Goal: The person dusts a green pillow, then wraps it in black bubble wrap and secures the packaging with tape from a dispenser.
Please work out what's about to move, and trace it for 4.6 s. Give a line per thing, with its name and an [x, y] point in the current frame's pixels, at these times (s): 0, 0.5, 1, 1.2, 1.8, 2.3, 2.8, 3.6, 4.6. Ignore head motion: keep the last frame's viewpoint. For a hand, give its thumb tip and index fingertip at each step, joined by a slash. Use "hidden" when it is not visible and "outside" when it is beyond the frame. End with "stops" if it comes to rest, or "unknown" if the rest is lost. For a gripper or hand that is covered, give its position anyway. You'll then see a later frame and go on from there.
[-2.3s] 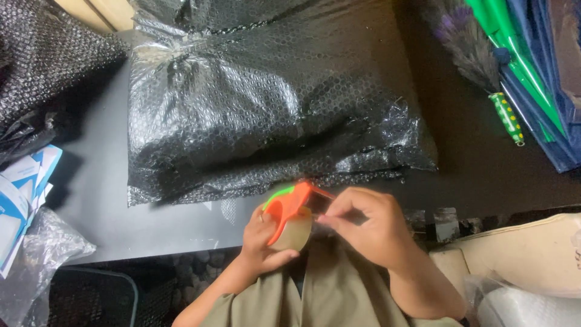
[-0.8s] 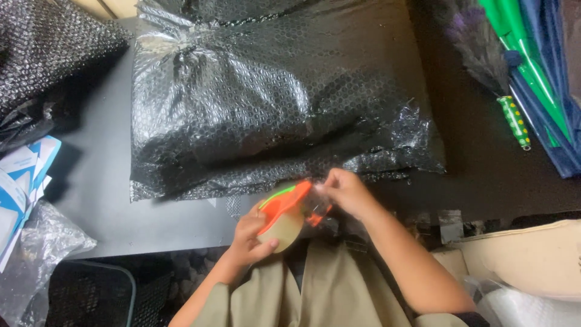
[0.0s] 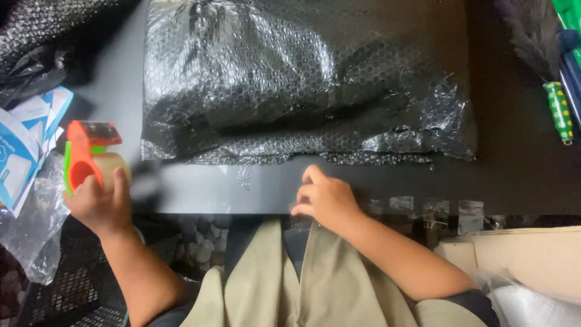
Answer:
orange and green tape dispenser: [94, 162] [104, 169] stops
black bubble-wrapped package: [307, 68] [307, 68] [303, 50] [303, 48] [304, 40] [309, 33] [312, 24] [310, 30] [313, 24]
piece of clear tape: [470, 216] [470, 216] [470, 216] [470, 216] [470, 216] [470, 216] [470, 216] [517, 226] [318, 96]
left hand: [116, 170]/[104, 196] [173, 147]/[161, 137] [292, 154]/[289, 112] [291, 156]/[291, 106] [286, 137]/[288, 118] [288, 122]/[293, 116] [288, 91]/[290, 91] [287, 82]/[287, 77] [295, 81]/[314, 67]
right hand: [292, 213]/[305, 206] [313, 153]/[306, 138] [305, 166]/[303, 116] [311, 166]/[303, 119] [309, 135]/[318, 108] [327, 116]/[329, 115] [335, 84]/[334, 79] [510, 223]/[508, 221] [321, 100]/[329, 92]

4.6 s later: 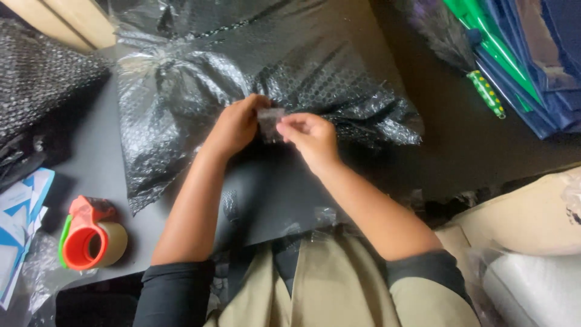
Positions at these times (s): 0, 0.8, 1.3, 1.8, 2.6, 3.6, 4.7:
black bubble-wrapped package: [259, 68] [259, 65] [263, 57] [271, 64] [298, 71] [296, 65] [290, 79]
piece of clear tape: [271, 124] [270, 108] [329, 114] stops
left hand: [256, 117]/[269, 102] [260, 122]/[256, 107] [156, 130]/[137, 118] [174, 161]/[155, 153] [236, 222]/[229, 223] [236, 195]/[240, 182] [191, 164]/[204, 163]
right hand: [281, 128]/[286, 120] [270, 125]/[268, 120] [302, 135]/[296, 87] [390, 113]/[375, 88] [275, 191]/[263, 183] [239, 171]/[248, 168] [431, 188]/[430, 187]

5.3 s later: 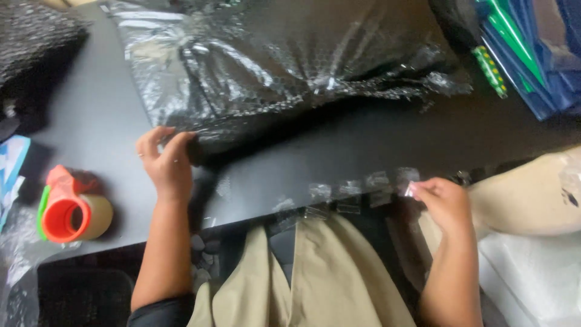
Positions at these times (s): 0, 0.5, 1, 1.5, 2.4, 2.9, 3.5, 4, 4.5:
black bubble-wrapped package: [286, 47] [283, 39] [273, 29] [269, 23] [256, 38] [255, 33] [257, 34] [256, 28] [258, 28]
piece of clear tape: [408, 182] [214, 138] [205, 121] [201, 125] hidden hidden hidden hidden hidden
left hand: [180, 133]/[191, 135] [184, 133]/[190, 135] [181, 133]/[185, 131] [186, 139]/[188, 131] [274, 138]/[277, 120] [334, 137]/[340, 132] [343, 120]/[342, 118] [343, 107]/[341, 101] [349, 109]/[339, 95]
right hand: [411, 188]/[416, 187] [229, 148]/[233, 140] [210, 129]/[225, 124] [211, 133]/[201, 113] [392, 165]/[415, 134] [380, 131]/[372, 128] [353, 134]/[351, 113] [368, 96]/[375, 89] [359, 111]/[363, 108]

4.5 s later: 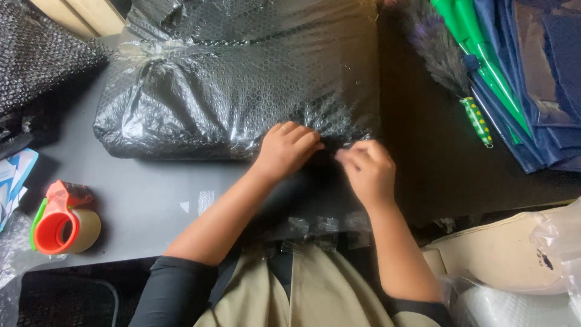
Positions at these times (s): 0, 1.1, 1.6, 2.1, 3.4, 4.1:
black bubble-wrapped package: [247, 74] [245, 86] [239, 84] [241, 82] [246, 75] [256, 87]
piece of clear tape: [357, 228] [357, 228] [358, 231] [339, 185] [334, 144] hidden
left hand: [326, 153]/[318, 139] [309, 157]/[317, 150] [307, 156]/[315, 149] [307, 156]/[314, 148] [315, 165]/[321, 149] [289, 193]/[288, 179]
right hand: [339, 154]/[342, 152] [364, 219]/[360, 206] [363, 230]/[363, 228] [342, 186]/[358, 177] [328, 153]/[330, 130] [386, 114]/[391, 104]

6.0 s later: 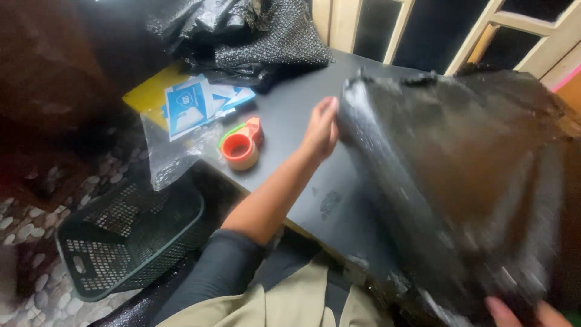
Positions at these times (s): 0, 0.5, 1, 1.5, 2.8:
black bubble-wrapped package: [458, 186] [432, 150] [447, 144] [446, 152] [454, 159]
left hand: [334, 104]/[330, 101] [318, 201]/[309, 152] [309, 162]/[316, 121] [322, 153]/[314, 115] [419, 138]/[416, 142]
right hand: [467, 270]/[485, 269] [463, 197]/[461, 166] [495, 224]/[519, 200] [524, 256]/[570, 229] [485, 179]/[491, 179]

